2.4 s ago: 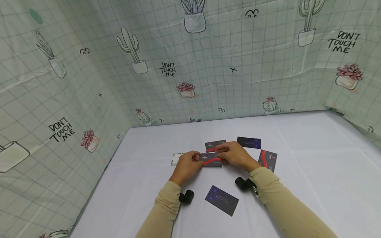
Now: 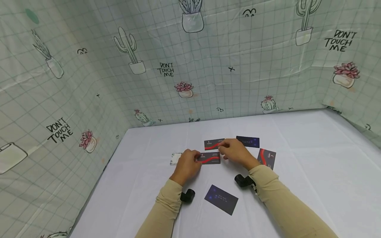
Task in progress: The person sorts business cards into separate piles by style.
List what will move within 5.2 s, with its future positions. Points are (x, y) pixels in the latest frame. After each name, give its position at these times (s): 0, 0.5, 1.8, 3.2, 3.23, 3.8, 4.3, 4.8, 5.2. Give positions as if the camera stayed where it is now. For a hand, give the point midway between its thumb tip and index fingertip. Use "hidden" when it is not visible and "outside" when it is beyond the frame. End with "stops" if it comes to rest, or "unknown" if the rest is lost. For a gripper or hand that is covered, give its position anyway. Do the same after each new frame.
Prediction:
gray business card with red wave: (214, 144) (214, 144) (216, 145) (214, 143) (214, 143) (213, 141) (212, 145) (211, 149) (210, 154)
left hand: (201, 158) (204, 151) (210, 144) (212, 148) (212, 148) (209, 142) (204, 141) (202, 145) (202, 148)
right hand: (220, 146) (230, 138) (226, 142) (224, 142) (224, 143) (225, 142) (224, 143) (222, 145) (222, 150)

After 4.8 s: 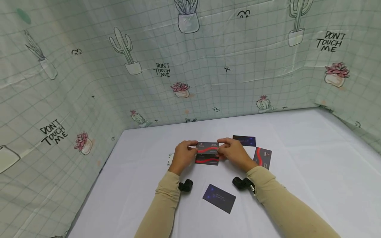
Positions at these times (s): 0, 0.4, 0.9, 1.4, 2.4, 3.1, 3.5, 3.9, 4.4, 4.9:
gray business card with red wave: (208, 148) (206, 154) (207, 158) (206, 155) stops
left hand: (199, 145) (199, 148) (201, 152) (200, 152) (199, 151) (203, 154) (204, 156) (207, 156) (225, 160) (238, 162)
right hand: (219, 145) (219, 149) (220, 151) (219, 148) (219, 147) (219, 147) (220, 146) (226, 146) (255, 142) (265, 147)

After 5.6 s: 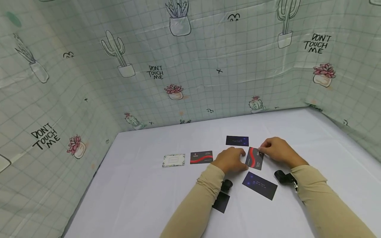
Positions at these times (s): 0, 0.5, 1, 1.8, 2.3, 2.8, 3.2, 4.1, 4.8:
gray business card with red wave: (254, 159) (252, 160) (250, 158) (241, 154) (237, 151) (230, 148) (224, 154) (216, 152) (202, 148)
left hand: (246, 161) (246, 160) (245, 160) (237, 155) (235, 154) (228, 151) (220, 146) (209, 145) (196, 143)
right hand: (260, 149) (259, 150) (254, 146) (249, 143) (245, 140) (237, 143) (231, 149) (224, 147) (215, 147)

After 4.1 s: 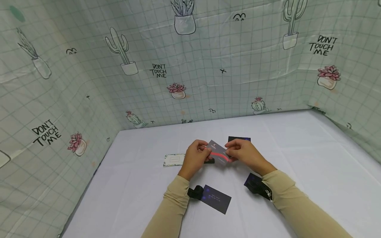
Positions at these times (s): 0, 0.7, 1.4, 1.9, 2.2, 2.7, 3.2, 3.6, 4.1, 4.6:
gray business card with red wave: (219, 152) (205, 148) (206, 151) (204, 156) (203, 156) (203, 156) (202, 156) (202, 157) (203, 156) (205, 156)
left hand: (211, 145) (198, 143) (197, 150) (196, 156) (195, 156) (195, 156) (195, 157) (196, 158) (197, 157) (203, 156)
right hand: (227, 148) (217, 148) (218, 150) (217, 155) stops

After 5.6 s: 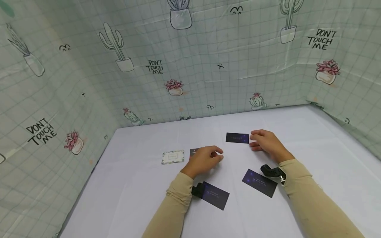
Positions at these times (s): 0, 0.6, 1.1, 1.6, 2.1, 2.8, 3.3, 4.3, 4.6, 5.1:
dark purple business card: (237, 138) (237, 138) (239, 139) (238, 138) (238, 141) (232, 149) (235, 153) stops
left hand: (224, 154) (229, 135) (232, 137) (230, 136) (229, 138) (225, 150) (226, 154) (238, 167) (249, 178) (267, 203)
right hand: (251, 134) (251, 135) (252, 136) (251, 134) (251, 138) (243, 145) (246, 148) (248, 153) (245, 159) (244, 164)

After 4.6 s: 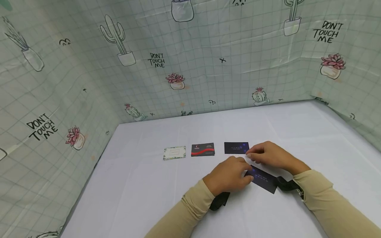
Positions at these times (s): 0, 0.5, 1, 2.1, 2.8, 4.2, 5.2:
dark purple business card: (263, 179) (263, 179) (263, 179) (261, 176) (260, 176) (251, 159) (240, 142)
left hand: (252, 174) (270, 198) (270, 199) (270, 200) (270, 200) (252, 179) (232, 152)
right hand: (248, 155) (247, 160) (249, 165) (249, 163) (250, 163) (256, 146) (252, 140)

